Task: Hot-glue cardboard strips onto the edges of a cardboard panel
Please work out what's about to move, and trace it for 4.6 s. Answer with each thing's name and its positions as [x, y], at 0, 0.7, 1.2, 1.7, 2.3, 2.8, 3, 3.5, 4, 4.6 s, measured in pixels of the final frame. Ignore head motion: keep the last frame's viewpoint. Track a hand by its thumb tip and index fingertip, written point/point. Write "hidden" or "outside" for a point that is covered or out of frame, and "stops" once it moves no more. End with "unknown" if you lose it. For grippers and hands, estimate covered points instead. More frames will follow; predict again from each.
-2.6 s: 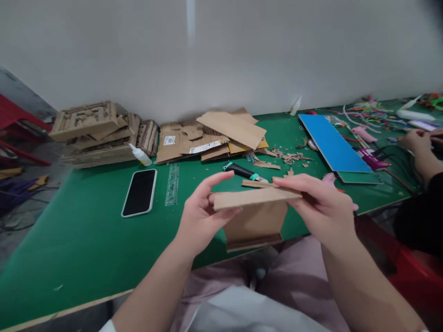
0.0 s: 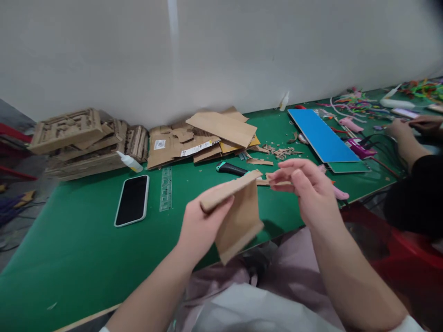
cardboard panel with edge strips: [237, 214] [243, 248] [240, 247] [228, 247] [214, 251] [216, 195] [221, 197] [227, 200] [238, 201] [244, 205]
left hand: [233, 202]/[233, 187] [232, 189]/[238, 182] [222, 188]/[229, 183] [223, 192]/[230, 187] [222, 196]/[233, 189] [179, 187]/[150, 165] [184, 219]/[136, 198] [182, 231]/[159, 227] [197, 214]/[181, 211] [215, 205]/[214, 195]
right hand: [287, 172]/[279, 167] [263, 177]/[253, 173] [266, 172]/[255, 168] [270, 176]/[261, 175] [269, 181]/[261, 182] [266, 201]/[253, 195] [259, 213]/[253, 202] [269, 212]/[263, 202] [279, 211]/[275, 194] [279, 207]/[277, 193]

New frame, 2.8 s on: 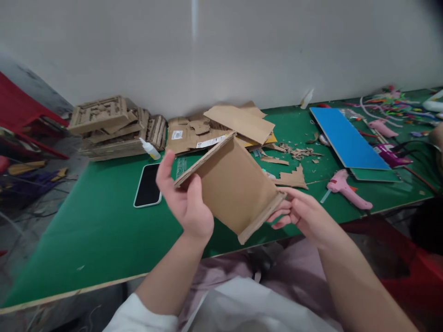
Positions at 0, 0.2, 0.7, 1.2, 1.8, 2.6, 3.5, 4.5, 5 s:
cardboard panel with edge strips: [234, 187] [240, 189] [246, 193] [255, 196] [260, 200] [261, 212] [262, 212] [254, 216] [239, 207]
left hand: [200, 175]/[176, 152] [206, 205]/[167, 179] [203, 216]/[183, 210] [213, 203]/[198, 199] [230, 198]/[230, 187] [246, 198]/[254, 185] [249, 199]/[257, 187] [233, 196]/[233, 187] [210, 186]/[208, 176]
right hand: [285, 199]/[269, 192] [275, 210]/[269, 199] [287, 211]/[281, 200] [298, 211]/[294, 194] [297, 207]/[297, 192] [263, 202]/[257, 196] [266, 203]/[260, 199] [238, 188]/[237, 190] [263, 191]/[262, 183]

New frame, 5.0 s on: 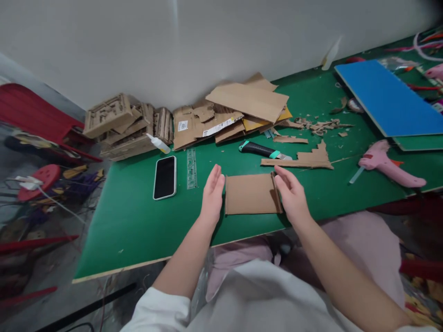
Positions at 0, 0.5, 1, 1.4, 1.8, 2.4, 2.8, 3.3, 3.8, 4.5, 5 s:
left hand: [219, 175]/[217, 165] [229, 188]/[220, 165] [227, 183]/[223, 180] [226, 190]/[221, 197] [225, 191]/[221, 197] [226, 191]/[222, 197] [228, 191]/[222, 200] [225, 195]/[224, 191] [241, 192]/[231, 174] [230, 192]/[222, 176] [227, 194]/[217, 178]
right hand: [277, 176]/[275, 167] [272, 184]/[269, 168] [277, 185]/[275, 173] [274, 191]/[274, 180] [274, 191]/[273, 180] [274, 191]/[273, 180] [275, 194]/[275, 182] [277, 192]/[274, 190] [256, 196]/[266, 171] [265, 196]/[271, 173] [272, 200]/[271, 182]

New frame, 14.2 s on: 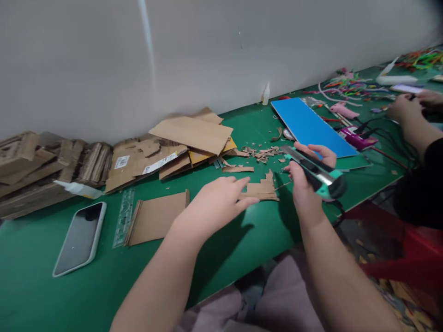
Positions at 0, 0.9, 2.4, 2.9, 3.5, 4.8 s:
black and teal utility knife: [313, 172] [319, 179] [301, 187] [301, 185] [275, 204] [266, 212]
jagged cardboard offcut with long strip: [258, 190] [256, 209] [255, 210] [258, 209] [252, 205] [250, 205]
left hand: [261, 203]/[254, 182] [271, 257]/[264, 219] [268, 250]/[261, 216] [258, 237]/[254, 213] [251, 224]/[249, 205] [250, 222]/[248, 205]
right hand: [291, 164]/[306, 149] [316, 166]/[310, 185] [288, 181]/[282, 183] [313, 182]/[318, 177] [285, 216]/[280, 201] [284, 227]/[263, 203]

